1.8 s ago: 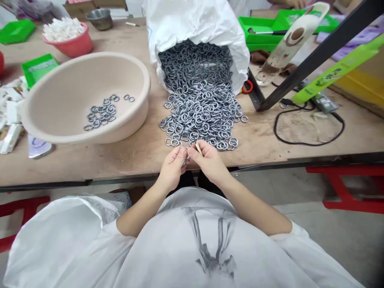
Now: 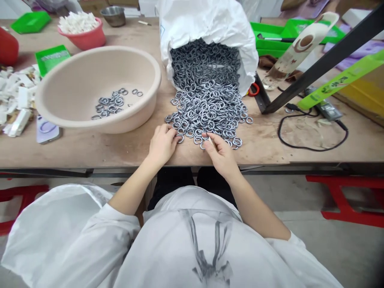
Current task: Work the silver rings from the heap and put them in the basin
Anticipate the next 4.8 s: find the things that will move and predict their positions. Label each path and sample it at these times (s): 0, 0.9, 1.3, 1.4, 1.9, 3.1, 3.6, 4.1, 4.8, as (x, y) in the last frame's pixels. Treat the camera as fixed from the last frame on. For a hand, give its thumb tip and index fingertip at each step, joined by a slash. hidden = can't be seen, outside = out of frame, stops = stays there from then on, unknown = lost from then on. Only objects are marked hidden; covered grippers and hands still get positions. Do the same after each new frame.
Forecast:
small knife with white handle: (206, 139) (196, 155) (196, 144) (196, 142) (190, 144) (198, 140) (184, 140) (207, 142) (198, 146)
silver ring: (180, 138) (188, 155) (191, 167) (181, 161) hidden hidden hidden hidden hidden
silver ring: hidden (180, 140) (180, 140) (180, 140) (180, 148) (177, 157) hidden hidden hidden
silver ring: hidden (172, 139) (172, 139) (172, 139) (172, 139) (172, 139) (176, 148) (189, 145) (189, 155)
left hand: (180, 138)/(179, 138) (191, 148)/(188, 162) (190, 156)/(187, 171) (182, 155)/(180, 167) (179, 149)/(179, 150) (180, 149)/(176, 162) (163, 148)/(163, 147) (186, 152)/(185, 154) (192, 152)/(192, 165)
right hand: (203, 143)/(201, 135) (194, 156)/(197, 165) (197, 147)/(200, 159) (190, 144)/(194, 150) (180, 143)/(183, 152) (191, 142)/(195, 151) (177, 142)/(181, 148) (194, 140)/(197, 147) (189, 148)/(188, 154)

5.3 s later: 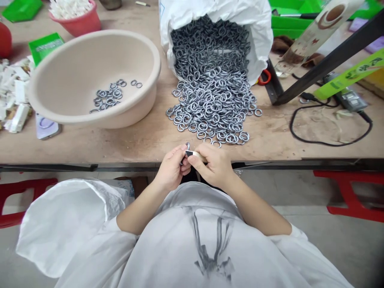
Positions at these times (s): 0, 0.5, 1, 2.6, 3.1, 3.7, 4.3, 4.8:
small knife with white handle: (193, 154) (208, 135) (207, 141) (200, 128) (207, 136) (195, 151) (197, 134) (198, 125)
silver ring: (187, 148) (189, 157) hidden hidden hidden hidden hidden hidden
silver ring: hidden hidden hidden hidden (191, 135) (192, 145) (190, 155) (173, 148)
left hand: (192, 146)/(185, 158) (192, 152)/(186, 164) (190, 144)/(196, 154) unknown
right hand: (190, 155)/(197, 161) (199, 136)/(205, 142) (195, 140)/(196, 148) (198, 132)/(199, 130) (194, 135)/(198, 140) (191, 156)/(197, 161) (196, 136)/(202, 149) (197, 126)/(198, 126)

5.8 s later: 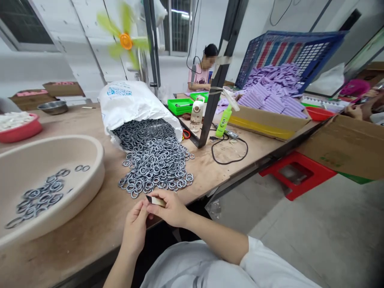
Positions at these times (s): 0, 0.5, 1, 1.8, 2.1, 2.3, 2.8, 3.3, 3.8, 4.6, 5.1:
small knife with white handle: (155, 201) (160, 193) (176, 157) (162, 192) (160, 201) (158, 204) hidden hidden hidden (165, 201) (161, 215)
silver ring: hidden hidden hidden (154, 204) (153, 201) (153, 201) (34, 165) hidden hidden hidden hidden
left hand: (151, 200)/(153, 208) (153, 200)/(154, 214) (149, 203)/(146, 220) (153, 195)/(157, 205) (152, 195)/(154, 210) (153, 197)/(154, 211) (41, 175)/(41, 167) (155, 192)/(142, 177) (153, 191)/(152, 190) (160, 208)/(164, 220) (154, 209)/(157, 220)
right hand: (144, 211)/(146, 203) (150, 198)/(157, 201) (168, 162)/(166, 156) (152, 197)/(150, 200) (155, 206)/(161, 208) (154, 208)/(164, 213) (172, 184)/(173, 193) (181, 172)/(183, 181) (178, 177)/(181, 183) (156, 211)/(161, 208) (157, 222)/(165, 230)

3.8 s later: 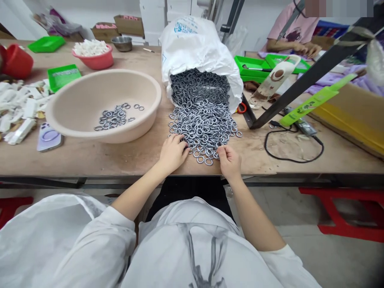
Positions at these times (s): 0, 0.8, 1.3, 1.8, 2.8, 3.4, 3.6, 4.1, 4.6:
small knife with white handle: hidden (206, 160) (197, 170) (185, 158) (190, 155) (194, 150) (185, 149) (188, 149) (190, 160)
silver ring: hidden (197, 168) (193, 165) (161, 157) hidden hidden hidden hidden hidden
silver ring: hidden hidden hidden (176, 155) (181, 162) (184, 170) (166, 161) hidden hidden
silver ring: hidden hidden hidden hidden hidden hidden hidden (177, 151) (185, 164)
left hand: (188, 149)/(187, 148) (198, 164)/(197, 175) (195, 162)/(192, 172) (167, 155)/(171, 158) (185, 156)/(180, 170) (187, 162)/(180, 176) (170, 158)/(169, 166) (170, 153)/(173, 159) (186, 159)/(186, 169)
right hand: (219, 147)/(217, 154) (197, 164)/(198, 164) (195, 173)/(195, 182) (179, 161)/(182, 157) (187, 159)/(186, 163) (191, 152)/(196, 164) (180, 151)/(184, 148) (177, 148)/(180, 156) (184, 162)/(185, 160)

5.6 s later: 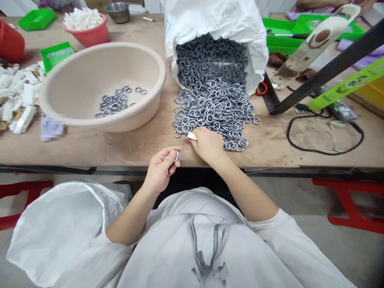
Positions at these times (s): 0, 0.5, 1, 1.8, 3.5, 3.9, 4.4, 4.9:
small knife with white handle: (191, 136) (198, 156) (193, 161) (198, 144) (219, 147) (219, 148) (215, 151) (198, 164)
silver ring: hidden (188, 156) (188, 157) (174, 154) hidden hidden hidden hidden
silver ring: hidden hidden hidden hidden hidden (207, 150) (198, 158) (195, 158)
left hand: (177, 150)/(180, 151) (191, 150)/(189, 160) (188, 151)/(186, 162) (186, 152)/(176, 155) unknown
right hand: (191, 138)/(193, 137) (185, 160)/(190, 153) (190, 165)/(201, 174) (190, 143)/(193, 153) (208, 149)/(213, 151) (207, 147)/(208, 154) (206, 156)/(203, 157) (193, 168)/(200, 171)

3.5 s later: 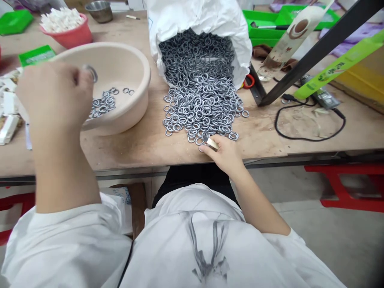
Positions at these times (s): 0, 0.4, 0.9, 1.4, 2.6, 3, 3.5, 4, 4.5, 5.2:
small knife with white handle: (211, 142) (210, 143) (205, 146) (190, 161) (204, 152) (199, 157) (195, 152) (205, 142) (200, 157) (190, 161)
silver ring: hidden (199, 146) (189, 154) (186, 155) hidden hidden hidden hidden hidden hidden
silver ring: hidden hidden hidden hidden (194, 158) (193, 155) (188, 159) (179, 161) hidden hidden
silver ring: hidden hidden hidden hidden hidden hidden hidden (194, 144) (188, 156) (185, 155)
right hand: (200, 145)/(206, 146) (198, 143)/(200, 150) (195, 152)/(194, 153) (184, 165)/(193, 167) (194, 150)/(198, 155) (196, 160)/(200, 168) (193, 151)/(200, 164) (194, 143)/(196, 149) (187, 163)/(190, 153) (187, 163)/(194, 170)

